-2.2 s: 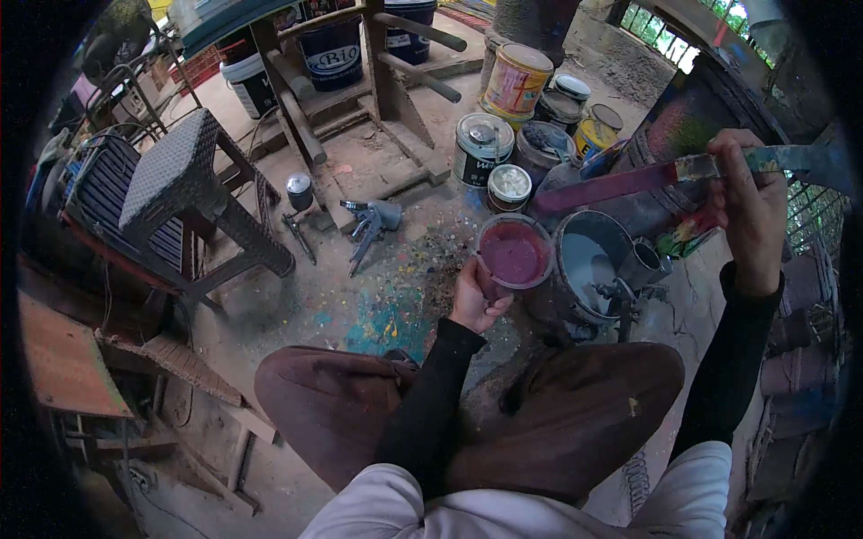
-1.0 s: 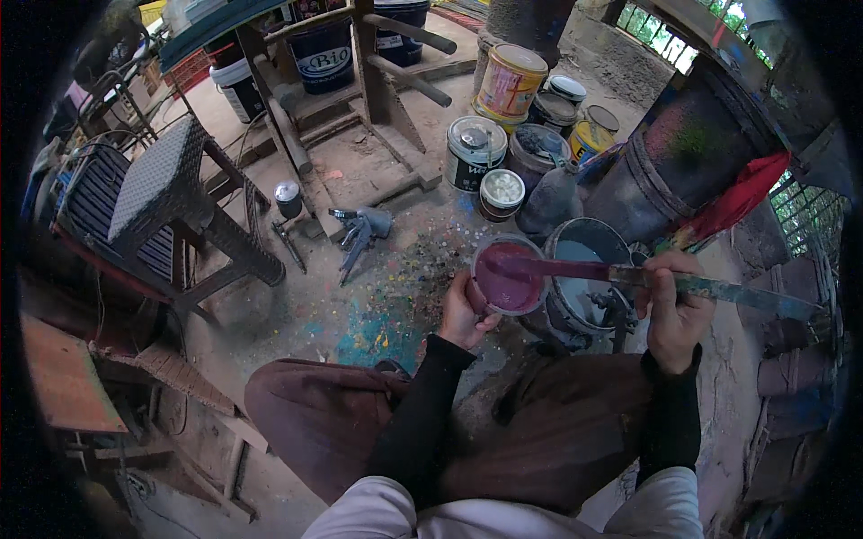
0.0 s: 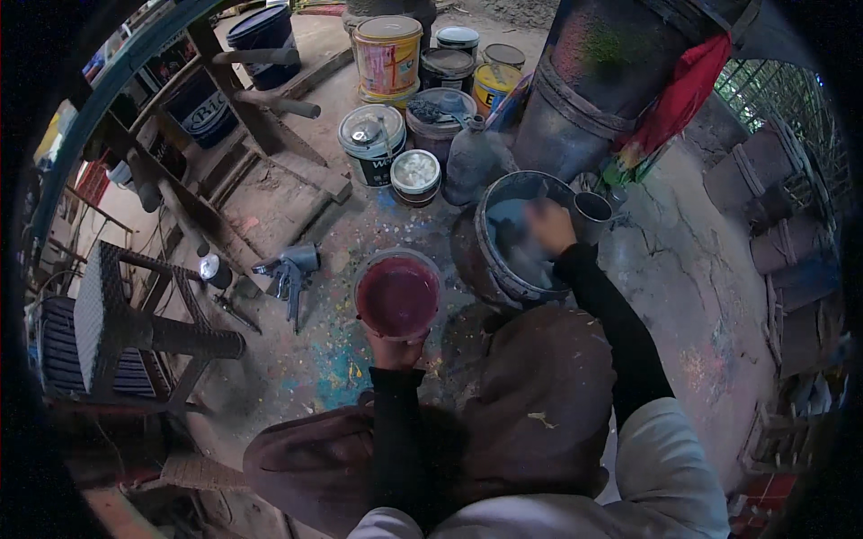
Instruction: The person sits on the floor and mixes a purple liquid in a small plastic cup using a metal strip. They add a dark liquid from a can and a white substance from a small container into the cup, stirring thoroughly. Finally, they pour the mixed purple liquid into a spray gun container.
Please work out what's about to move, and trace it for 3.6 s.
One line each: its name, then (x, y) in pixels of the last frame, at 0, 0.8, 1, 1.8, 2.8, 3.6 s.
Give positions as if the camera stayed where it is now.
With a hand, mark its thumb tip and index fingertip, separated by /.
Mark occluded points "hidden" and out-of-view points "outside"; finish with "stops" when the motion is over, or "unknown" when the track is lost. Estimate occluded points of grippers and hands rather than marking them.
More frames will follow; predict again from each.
clear plastic cup of purple paint: (399, 296) (384, 301) (382, 304) (390, 302) (381, 305) (381, 301)
right hand: (528, 205)/(536, 212) (521, 220)/(526, 224) (520, 218)/(525, 228) (527, 220)/(532, 222) (522, 210)/(528, 215) (521, 218)/(524, 220)

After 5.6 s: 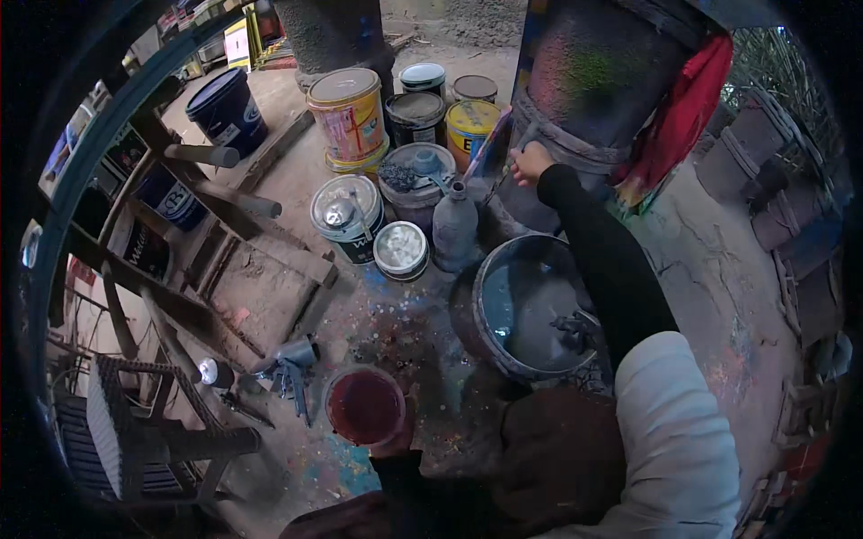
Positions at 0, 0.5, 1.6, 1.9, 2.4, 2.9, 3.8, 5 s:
clear plastic cup of purple paint: (365, 406) (357, 403) (423, 392) (406, 404) (387, 412) (371, 401) (379, 405) (413, 382)
paint-stained metal stirring strip: (518, 159) (503, 176) (494, 191) (494, 191) (494, 191) (494, 191) (494, 191) hidden
teal plastic strainer with handle: (427, 164) (427, 164) (427, 164) (427, 164) (422, 162) (607, 205) (467, 424) (467, 424)
spray gun with metal cup and air hose: (583, 331) (583, 331) (583, 331) (583, 331) (583, 331) (583, 331) (596, 318) (786, 363)
left hand: (363, 391)/(379, 374) (368, 374)/(383, 357) (410, 397)/(415, 372) (385, 399)/(394, 377) (374, 397)/(382, 379) (376, 393)/(383, 374) (391, 393)/(409, 381) (401, 385)/(445, 372)
right hand: (511, 148)/(514, 161) (499, 171)/(503, 182) (596, 285)/(594, 275) (474, 166)/(479, 173) (450, 180)/(459, 184) (646, 227)/(656, 225) (588, 348)/(599, 324) (745, 362)/(765, 345)

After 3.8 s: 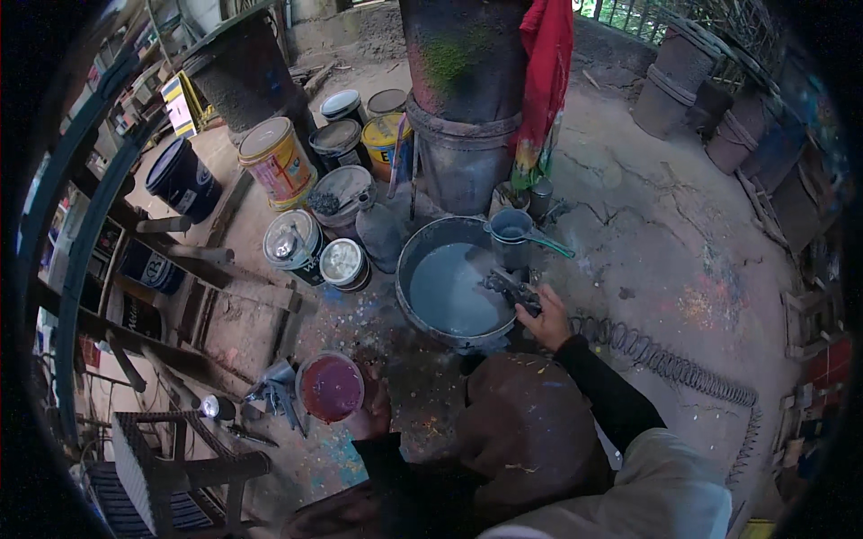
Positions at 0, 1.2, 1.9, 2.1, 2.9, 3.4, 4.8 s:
clear plastic cup of purple paint: (333, 388) (353, 363) (336, 366) (324, 366) (300, 392) (317, 399) (316, 388)
spray gun with metal cup and air hose: (511, 276) (724, 266) (733, 171) (715, 155) (405, 419) stops
left hand: (342, 376)/(354, 364) (344, 367)/(378, 350) (329, 379)/(359, 356) (321, 377)/(348, 354) (271, 410)/(295, 388) (278, 415)/(301, 412) (263, 403)/(286, 393)
right hand: (521, 307)/(527, 283) (698, 285)/(719, 263) (705, 186)/(728, 159) (687, 172)/(711, 143) (424, 438)/(401, 410) stops

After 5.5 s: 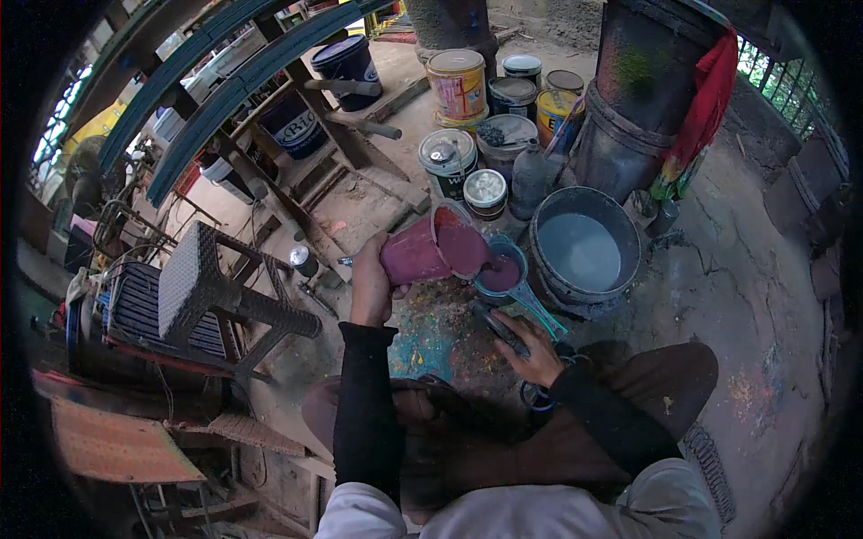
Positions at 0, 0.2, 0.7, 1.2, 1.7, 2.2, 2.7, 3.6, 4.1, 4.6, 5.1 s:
clear plastic cup of purple paint: (434, 248) (433, 245) (432, 239) (438, 245) (434, 249) (428, 255) (426, 252) (413, 258) (397, 274) (364, 265) (403, 216)
spray gun with metal cup and air hose: (499, 321) (498, 321) (496, 322) (494, 326) (494, 328) (494, 327) (494, 328) (491, 323) (479, 324) (498, 311) (558, 263)
left hand: (378, 234)/(401, 240) (376, 231)/(398, 237) (376, 227)/(399, 236) (384, 237)/(408, 244) (381, 235)/(399, 241) (374, 236)/(391, 245) (373, 242)/(397, 247) (410, 307)/(413, 271) (406, 314)/(401, 277) (403, 300)/(392, 265) (429, 234)/(413, 220)
right hand: (500, 346)/(496, 315) (500, 347)/(497, 314) (500, 347)/(493, 315) (497, 349)/(491, 317) (496, 350)/(491, 316) (496, 350)/(490, 318) (495, 351)/(489, 318) (490, 343)/(485, 313) (482, 350)/(476, 316) (500, 338)/(494, 303) (563, 297)/(567, 261)

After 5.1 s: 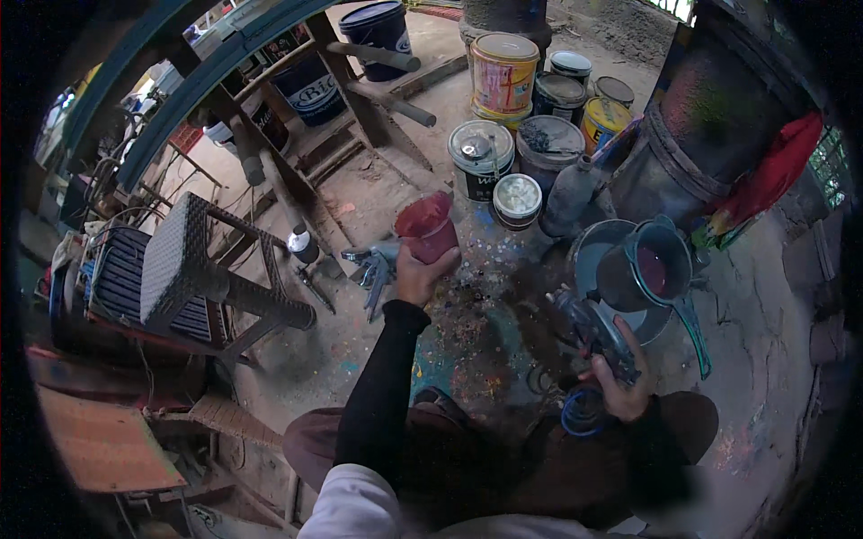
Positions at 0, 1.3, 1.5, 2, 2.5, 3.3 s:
clear plastic cup of purple paint: (427, 228) (480, 202) stops
teal plastic strainer with handle: (662, 267) (662, 267) (662, 267) (662, 267) (485, 328) (538, 282)
spray gun with metal cup and air hose: (600, 321) (597, 326) (575, 327) (482, 373) (476, 377) (486, 349)
left hand: (456, 254)/(438, 232) (486, 242)/(463, 234) (495, 291)/(495, 294) (488, 364)/(492, 357) (480, 369)/(483, 369) (491, 362)/(484, 358)
right hand: (598, 361)/(610, 321) (590, 364)/(602, 333) (562, 356)/(572, 324) (487, 398)/(486, 365) (546, 384)/(528, 391) (576, 393)/(562, 401)

